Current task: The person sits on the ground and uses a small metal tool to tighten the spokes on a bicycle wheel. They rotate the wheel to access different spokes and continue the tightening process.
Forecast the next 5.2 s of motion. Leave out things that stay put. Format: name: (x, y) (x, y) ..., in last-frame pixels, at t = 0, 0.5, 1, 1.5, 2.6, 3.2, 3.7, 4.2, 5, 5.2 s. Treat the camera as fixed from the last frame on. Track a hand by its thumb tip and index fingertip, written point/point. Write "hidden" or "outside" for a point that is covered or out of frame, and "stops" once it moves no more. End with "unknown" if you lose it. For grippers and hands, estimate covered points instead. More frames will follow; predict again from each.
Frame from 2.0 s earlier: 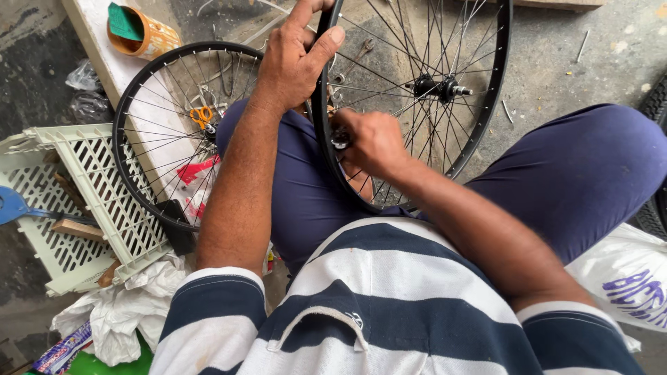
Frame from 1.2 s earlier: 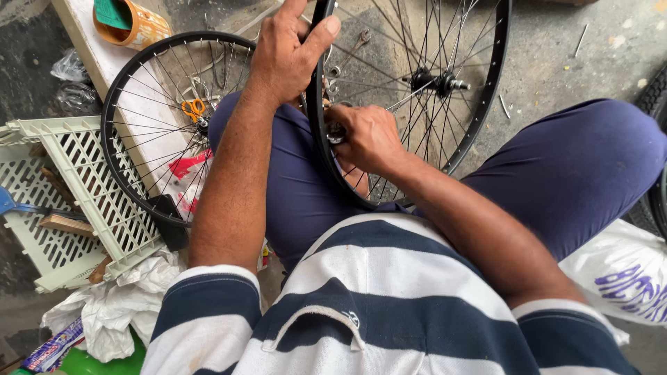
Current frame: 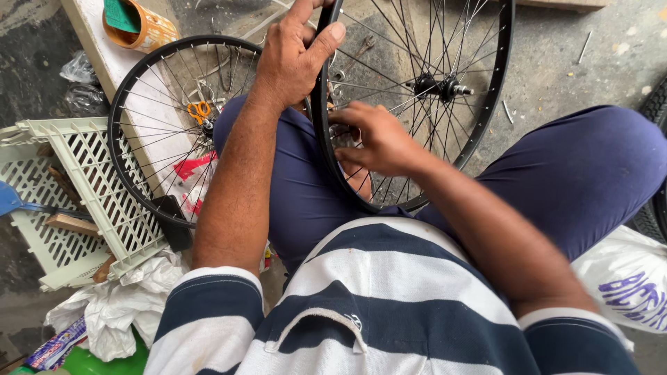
left hand: (340, 28)/outside (341, 30)/outside (342, 29)/outside (345, 30)/outside (348, 29)/outside (346, 23)/(340, 5) (342, 20)/(334, 1) outside (337, 37)/outside (338, 32)/outside
right hand: (340, 152)/(332, 125) (338, 146)/(327, 119) (341, 148)/(344, 133) (341, 151)/(333, 126) (336, 143)/(337, 134) (341, 158)/(347, 137) (346, 155)/(335, 132) (342, 142)/(341, 135) (346, 143)/(342, 127) (342, 153)/(330, 122)

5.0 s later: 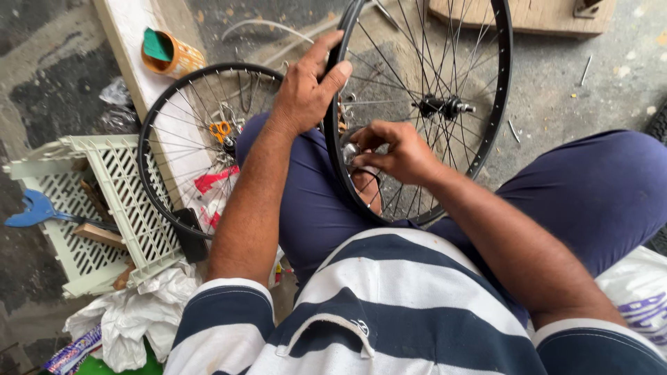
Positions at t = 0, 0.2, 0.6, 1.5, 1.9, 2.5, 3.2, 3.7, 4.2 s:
left hand: (347, 65)/(338, 30) (348, 61)/(338, 25) (346, 64)/(336, 28) (347, 60)/(339, 24) (345, 60)/(336, 25) (346, 64)/(337, 31) (345, 54)/(339, 45) (345, 57)/(339, 33) unknown
right hand: (356, 161)/(352, 146) (352, 170)/(341, 141) (355, 166)/(347, 147) (349, 165)/(337, 141) (348, 163)/(357, 146) (345, 157)/(342, 145) (344, 162)/(351, 145) (351, 170)/(341, 145) (348, 164)/(345, 155)

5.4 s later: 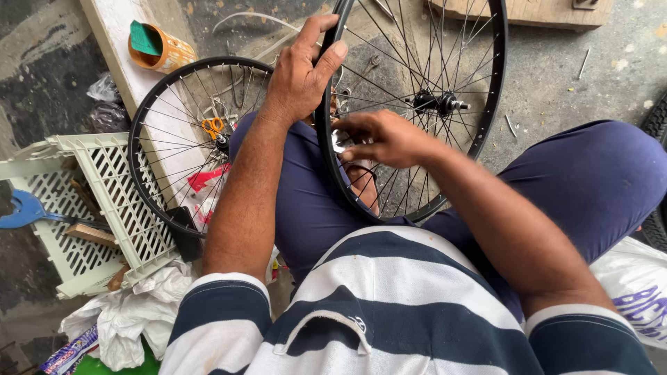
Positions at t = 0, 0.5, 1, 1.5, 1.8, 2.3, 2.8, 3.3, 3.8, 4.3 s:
small round metal spoke wrench: (340, 141) (342, 142) (343, 143) (344, 144) (343, 147) (341, 147) (343, 146) (344, 145) (363, 139) (345, 144)
left hand: (343, 46)/(335, 20) (344, 43)/(336, 21) (344, 45)/(335, 20) (343, 47)/(338, 21) (346, 47)/(337, 20) (343, 42)/(339, 27) (346, 39)/(339, 22) (351, 28)/(342, 5) (341, 64)/(334, 25) (343, 59)/(336, 31)
right hand: (343, 153)/(340, 130) (342, 150)/(339, 128) (341, 150)/(336, 135) (349, 155)/(346, 136) (337, 151)/(339, 136) (343, 160)/(337, 140) (344, 144)/(339, 125) (339, 154)/(343, 134) (366, 157)/(368, 144) (349, 155)/(345, 140)

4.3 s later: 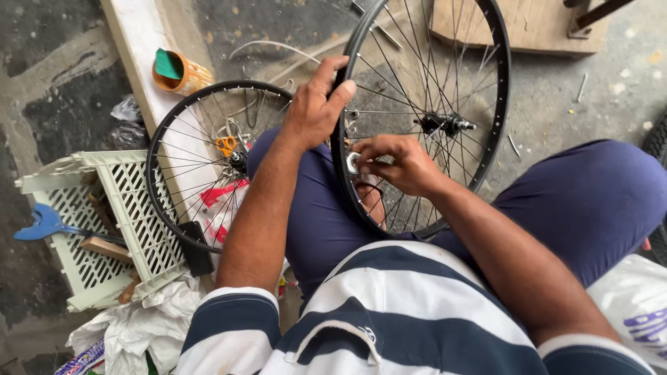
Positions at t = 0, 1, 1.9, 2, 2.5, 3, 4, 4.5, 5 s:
left hand: (353, 86)/(346, 61) (353, 84)/(347, 61) (354, 83)/(347, 63) (355, 85)/(349, 65) (354, 86)/(347, 68) (352, 84)/(346, 69) (347, 86)/(337, 50) (347, 78)/(339, 57) (353, 82)/(341, 50)

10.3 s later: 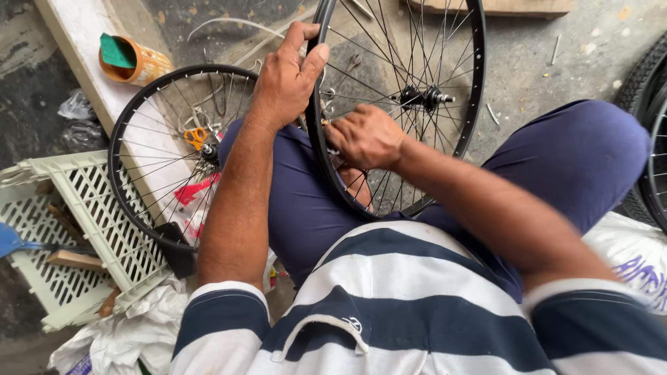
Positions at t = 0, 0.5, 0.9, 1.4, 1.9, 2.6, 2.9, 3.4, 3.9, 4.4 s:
small round metal spoke wrench: (332, 149) (328, 140) (333, 141) (325, 138) (325, 144) (325, 145) (323, 146) (327, 147) (326, 142) (336, 148)
left hand: (324, 48)/(315, 35) (320, 45)/(310, 29) (336, 22)/outside (317, 60)/(305, 41) (316, 62)/(304, 42) (316, 60)/(304, 40) (317, 60)/(305, 38) (318, 62)/(306, 40) (323, 60)/(310, 40) (325, 65)/(313, 43)
right hand: (332, 157)/(333, 131) (333, 155)/(330, 135) (339, 147)/(337, 142) (331, 143)/(326, 135) (333, 161)/(326, 140) (333, 153)/(322, 139) (332, 153)/(323, 134) (331, 160)/(318, 136) (332, 154)/(338, 140) (335, 166)/(325, 141)

